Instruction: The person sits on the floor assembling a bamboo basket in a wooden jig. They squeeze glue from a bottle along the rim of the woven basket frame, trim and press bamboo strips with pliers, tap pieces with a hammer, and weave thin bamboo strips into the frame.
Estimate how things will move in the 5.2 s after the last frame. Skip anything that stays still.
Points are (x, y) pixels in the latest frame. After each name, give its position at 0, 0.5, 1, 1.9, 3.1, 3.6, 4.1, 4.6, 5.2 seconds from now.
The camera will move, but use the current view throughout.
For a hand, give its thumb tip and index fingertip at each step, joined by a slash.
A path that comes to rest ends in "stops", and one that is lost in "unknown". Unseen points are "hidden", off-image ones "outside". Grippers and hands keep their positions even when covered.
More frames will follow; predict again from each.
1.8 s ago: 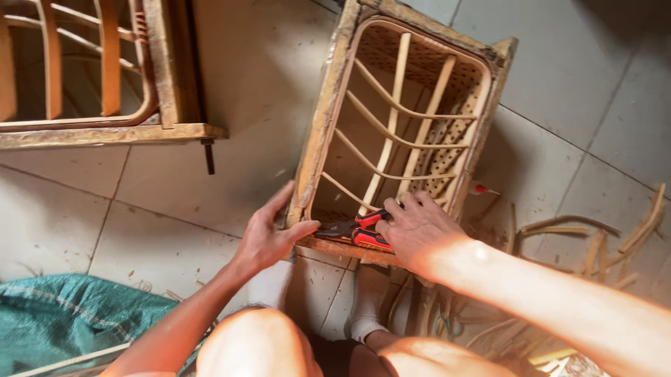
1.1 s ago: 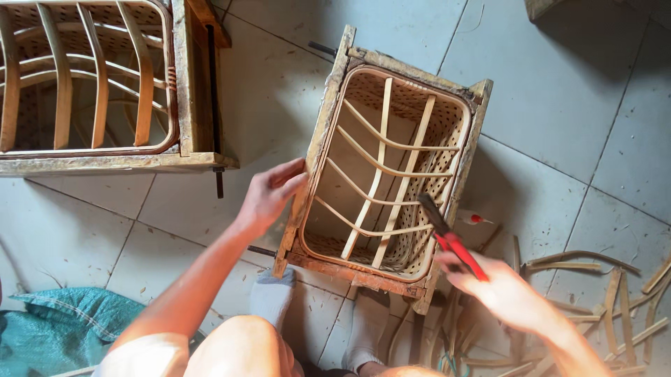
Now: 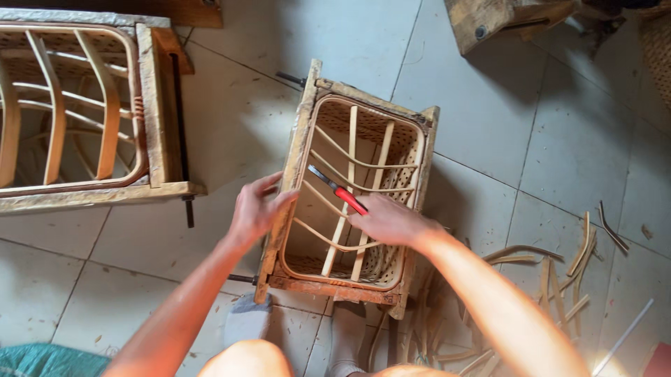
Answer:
red and black pliers: (341, 192) (447, 237) (383, 151) (356, 144) (340, 137) (402, 166) (413, 160) (443, 161) (425, 167)
left hand: (295, 198)/(281, 174) (306, 297)/(308, 271) (326, 130)/(328, 97) (328, 114)/(335, 100) (304, 123)/(283, 86) (306, 113)/(284, 79) (311, 110)/(301, 90) (312, 119)/(307, 98) (356, 137)/(377, 122)
right hand: (359, 219)/(372, 224) (447, 269)/(428, 250) (389, 169)/(372, 169) (358, 162)/(346, 162) (339, 153)/(334, 161) (401, 185)/(387, 184) (414, 178)/(398, 177) (437, 173)/(426, 180) (414, 153)/(418, 147)

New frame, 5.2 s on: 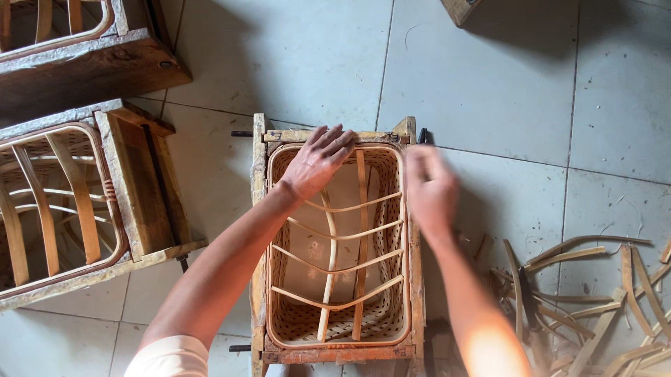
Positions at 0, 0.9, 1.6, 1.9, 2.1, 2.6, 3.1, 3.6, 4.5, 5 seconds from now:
small glue bottle with red cap: (448, 240) (448, 240) (448, 240) (448, 240) (458, 239) (413, 186) (348, 148) (336, 135) (357, 137) (382, 136)
left hand: (338, 157)/(356, 137) (309, 141)/(327, 121) (268, 174)/(267, 150) (262, 171)/(266, 168) (244, 192)/(263, 186) (273, 224)/(265, 187) (272, 265)/(261, 231) (273, 261)/(262, 229) stops
right hand: (406, 163)/(412, 154) (367, 171)/(365, 159) (415, 257)/(415, 241) (464, 247)/(460, 239) (448, 234)/(457, 232) (404, 199)/(416, 171) (350, 163)/(350, 135) (347, 148)/(338, 121) (363, 147)/(359, 124) (388, 148)/(385, 122)

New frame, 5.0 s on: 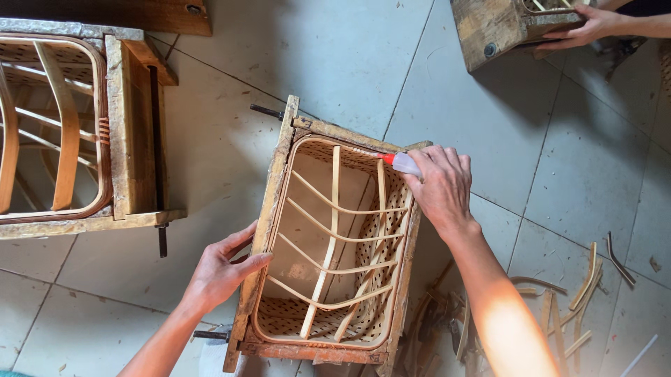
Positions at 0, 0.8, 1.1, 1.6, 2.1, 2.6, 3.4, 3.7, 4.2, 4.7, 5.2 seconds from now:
small glue bottle with red cap: (404, 163) (437, 170) (440, 169) (431, 243) (433, 230) (429, 261) (422, 305) (417, 338) (412, 357) outside outside
left hand: (267, 257)/(259, 222) (266, 257)/(257, 223) (266, 257)/(257, 222) (264, 257)/(255, 221) (266, 255)/(257, 222) (269, 255)/(260, 221) (272, 256)/(264, 221) (273, 258)/(265, 223) (272, 259)/(266, 225) (272, 264)/(266, 232) (263, 344)/(252, 295)
right hand: (405, 175)/(410, 152) (432, 179)/(438, 160) (435, 178)/(442, 161) (424, 240)/(415, 241) (427, 224)/(417, 231) (423, 257)/(411, 260) (417, 298)/(404, 299) (410, 332)/(400, 327) (404, 349)/(396, 352) outside outside/(416, 372)

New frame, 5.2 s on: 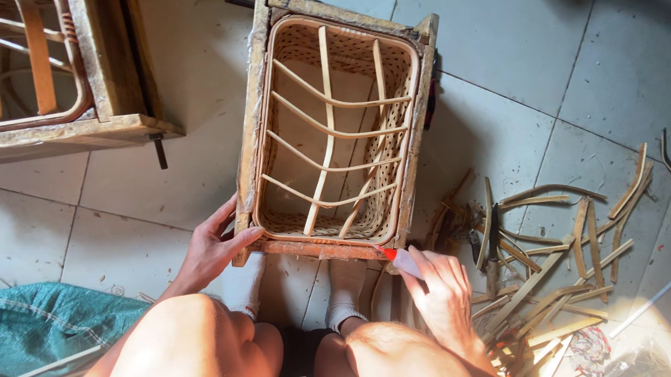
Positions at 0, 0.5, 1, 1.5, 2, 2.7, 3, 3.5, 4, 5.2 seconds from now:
small glue bottle with red cap: (406, 263) (401, 261) (372, 252) (349, 246) (331, 242) (305, 237) (311, 229) (258, 151) (241, 148) (238, 72)
left hand: (257, 231)/(244, 191) (257, 229)/(243, 189) (258, 227)/(243, 189) (255, 226)/(240, 186) (253, 228)/(238, 184) (247, 225)/(232, 181) (243, 225)/(235, 182) (238, 208)/(235, 186) (235, 209)/(233, 188) (229, 206)/(229, 185)
right hand: (404, 274)/(412, 249) (404, 272)/(407, 246) (377, 263)/(374, 237) (357, 257)/(353, 233) (338, 253)/(334, 229) (311, 247)/(303, 223) (318, 240)/(310, 213) (275, 148)/(251, 136) (253, 144)/(232, 133) (247, 61)/(231, 55)

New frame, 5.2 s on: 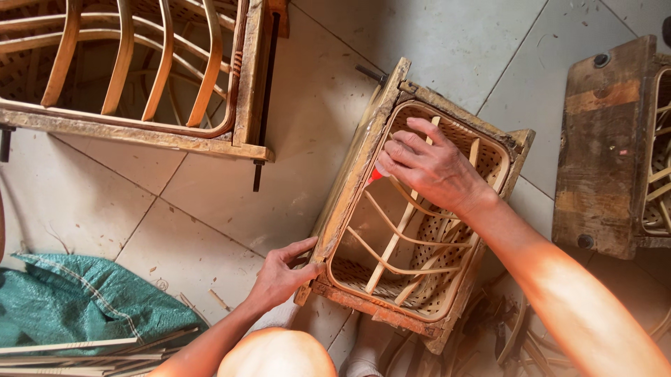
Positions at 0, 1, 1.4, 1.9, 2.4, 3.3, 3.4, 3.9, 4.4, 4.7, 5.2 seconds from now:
small glue bottle with red cap: (384, 169) (405, 118) (414, 96) (456, 87) (462, 116) (489, 133) (502, 138) (530, 159) (526, 194) (494, 230) (494, 229)
left hand: (319, 267)/(314, 240) (317, 263)/(314, 236) (316, 263)/(314, 236) (314, 263)/(311, 236) (315, 261)/(311, 235) (311, 263)/(308, 236) (310, 263)/(307, 236) (307, 266)/(302, 239) (297, 267)/(297, 244) stops
right hand: (394, 162)/(384, 155) (415, 112)/(408, 105) (425, 89)/(419, 83) (463, 94)/(464, 77) (465, 128)/(472, 106) (489, 143)/(498, 125) (499, 147)/(509, 129) (525, 165)/(538, 148) (514, 203)/(523, 194) (499, 231)/(484, 230) (500, 228)/(483, 228)

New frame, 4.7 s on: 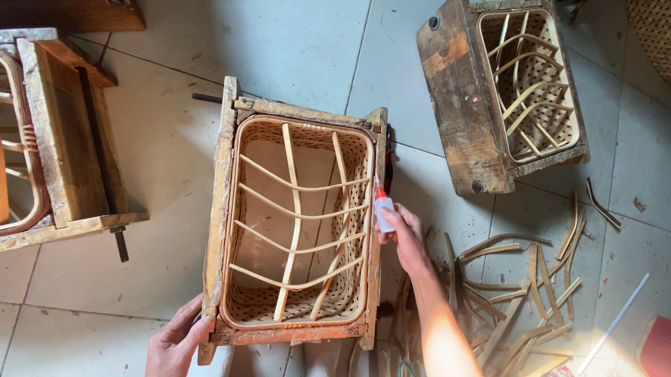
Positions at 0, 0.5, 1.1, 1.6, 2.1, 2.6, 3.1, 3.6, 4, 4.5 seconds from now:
small glue bottle with red cap: (385, 212) (385, 210) (380, 258) (377, 330) (376, 354) (376, 349) (354, 346) (326, 340) (302, 339) (279, 291)
left hand: (206, 321)/(205, 296) (208, 321)/(206, 297) (206, 322)/(207, 297) (205, 324)/(205, 299) (223, 349)/(205, 302) (234, 356)/(204, 303) (236, 353)/(207, 300) (236, 354)/(206, 297) (233, 351)/(204, 293) (219, 319)/(214, 284)
right hand: (387, 211)/(378, 214) (387, 208)/(378, 211) (384, 257)/(374, 262) (377, 329)/(372, 329) (373, 355)/(369, 349) (377, 360)/(380, 334) (360, 357)/(357, 333) (334, 352)/(327, 326) (311, 349)/(302, 324) (295, 298)/(276, 275)

